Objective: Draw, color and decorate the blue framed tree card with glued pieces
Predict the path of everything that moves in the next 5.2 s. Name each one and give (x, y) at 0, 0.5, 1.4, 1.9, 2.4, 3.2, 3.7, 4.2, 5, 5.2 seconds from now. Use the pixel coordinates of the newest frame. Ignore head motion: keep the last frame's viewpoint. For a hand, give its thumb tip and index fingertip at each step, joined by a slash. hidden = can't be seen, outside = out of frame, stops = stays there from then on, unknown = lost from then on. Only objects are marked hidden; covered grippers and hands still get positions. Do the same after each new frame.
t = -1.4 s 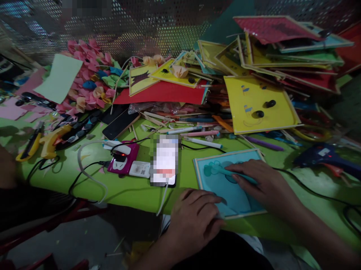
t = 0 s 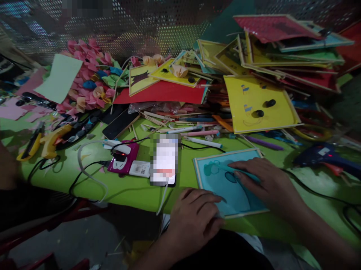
teal marker pen: (239, 173) (237, 177) (239, 174) (238, 178) (240, 173) (239, 178) (240, 177) (240, 176) (239, 180) (241, 180)

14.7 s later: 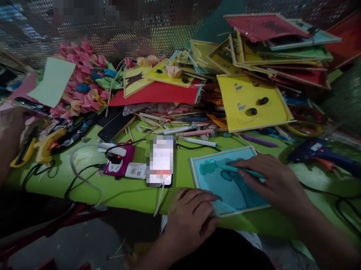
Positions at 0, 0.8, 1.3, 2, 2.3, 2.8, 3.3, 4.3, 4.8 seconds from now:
teal marker pen: (244, 171) (240, 172) (240, 169) (238, 169) (237, 169) (235, 170) (236, 167) (238, 170) (240, 169)
right hand: (240, 170)/(233, 168) (238, 171)/(230, 169) (237, 168)/(230, 165) (236, 168)/(228, 165) (235, 169)/(228, 165) (233, 169)/(226, 165) (234, 168)/(227, 163) (235, 169)/(228, 165) (237, 169)/(230, 166)

